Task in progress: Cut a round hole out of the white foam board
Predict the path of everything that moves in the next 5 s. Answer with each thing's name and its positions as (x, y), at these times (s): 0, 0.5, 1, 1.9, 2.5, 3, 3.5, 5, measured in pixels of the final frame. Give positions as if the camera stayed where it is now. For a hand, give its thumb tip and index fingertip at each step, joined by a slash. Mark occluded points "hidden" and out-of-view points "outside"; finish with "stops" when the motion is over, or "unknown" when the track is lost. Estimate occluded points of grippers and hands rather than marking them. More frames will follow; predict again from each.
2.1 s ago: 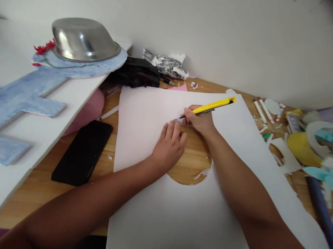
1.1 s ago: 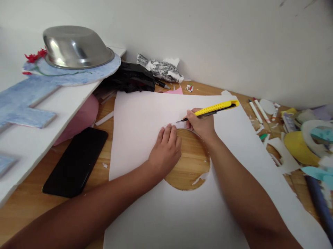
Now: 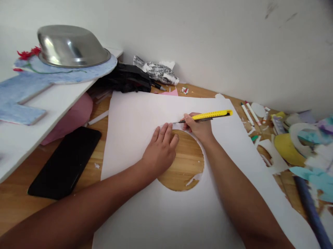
yellow and black utility knife: (206, 116) (212, 115) (218, 117) (220, 127) (227, 130) (230, 136) (230, 140) (232, 138)
right hand: (184, 115)/(184, 123) (189, 114)/(190, 125) (194, 114)/(195, 127) (197, 119)/(193, 125) (202, 122)/(201, 131) (206, 127)/(203, 134) (208, 130)/(205, 137) (209, 127)/(204, 134)

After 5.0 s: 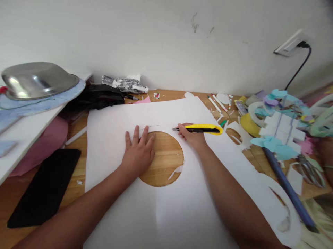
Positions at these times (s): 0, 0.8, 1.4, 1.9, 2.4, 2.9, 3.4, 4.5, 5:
yellow and black utility knife: (199, 129) (202, 127) (197, 124) (198, 127) (201, 128) (204, 128) (195, 118) (184, 113) (172, 112)
right hand: (178, 124)/(178, 130) (181, 123)/(180, 130) (177, 124)/(178, 132) (178, 125)/(181, 133) (180, 125)/(182, 133) (183, 127)/(183, 134) (177, 122)/(181, 129) (173, 122)/(180, 127) (168, 121)/(174, 126)

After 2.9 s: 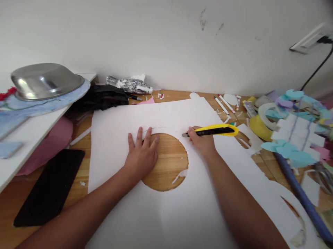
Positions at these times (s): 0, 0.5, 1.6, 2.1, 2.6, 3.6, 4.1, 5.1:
yellow and black utility knife: (211, 131) (201, 120) (190, 115) (177, 113) (195, 115) (212, 141) (212, 141) (214, 145)
right hand: (189, 128)/(188, 136) (182, 124)/(186, 131) (178, 124)/(185, 129) (173, 122)/(179, 128) (184, 123)/(184, 128) (218, 140)/(212, 132) (210, 134)/(212, 143) (208, 138)/(207, 146)

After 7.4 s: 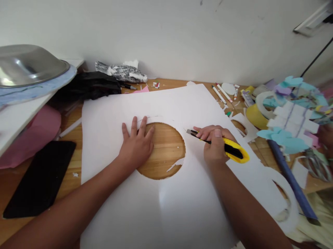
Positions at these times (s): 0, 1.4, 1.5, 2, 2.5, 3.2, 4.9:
yellow and black utility knife: (219, 143) (217, 143) (217, 144) (218, 147) (217, 149) (216, 152) (191, 128)
right hand: (217, 130)/(208, 140) (213, 129)/(207, 143) (212, 130)/(207, 144) (212, 132)/(208, 147) unknown

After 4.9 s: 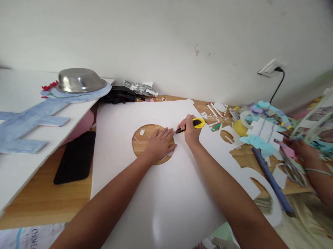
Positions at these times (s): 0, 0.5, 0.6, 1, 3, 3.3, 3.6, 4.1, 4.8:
yellow and black utility knife: (191, 126) (190, 126) (187, 122) (192, 127) hidden (196, 131) (201, 144) (203, 148) (211, 142)

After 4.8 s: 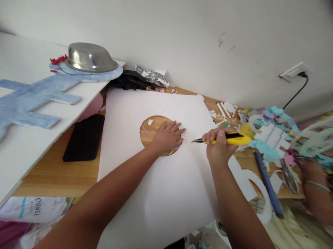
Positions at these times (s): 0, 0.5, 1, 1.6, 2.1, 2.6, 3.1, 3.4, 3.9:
yellow and black utility knife: (223, 140) (216, 137) (215, 135) (209, 138) (207, 136) (211, 138) stops
left hand: (183, 139)/(185, 130) (186, 143)/(186, 130) (185, 143)/(186, 129) (185, 143)/(186, 132) (127, 136)/(123, 130) (107, 130)/(89, 126) (106, 128)/(82, 117) (105, 132)/(79, 121) (101, 133)/(79, 118)
right hand: (216, 130)/(217, 135) (215, 130)/(216, 131) (215, 131)/(215, 131) (206, 128)/(206, 131) (202, 128)/(200, 132) (207, 129)/(205, 132) (210, 128)/(206, 133) stops

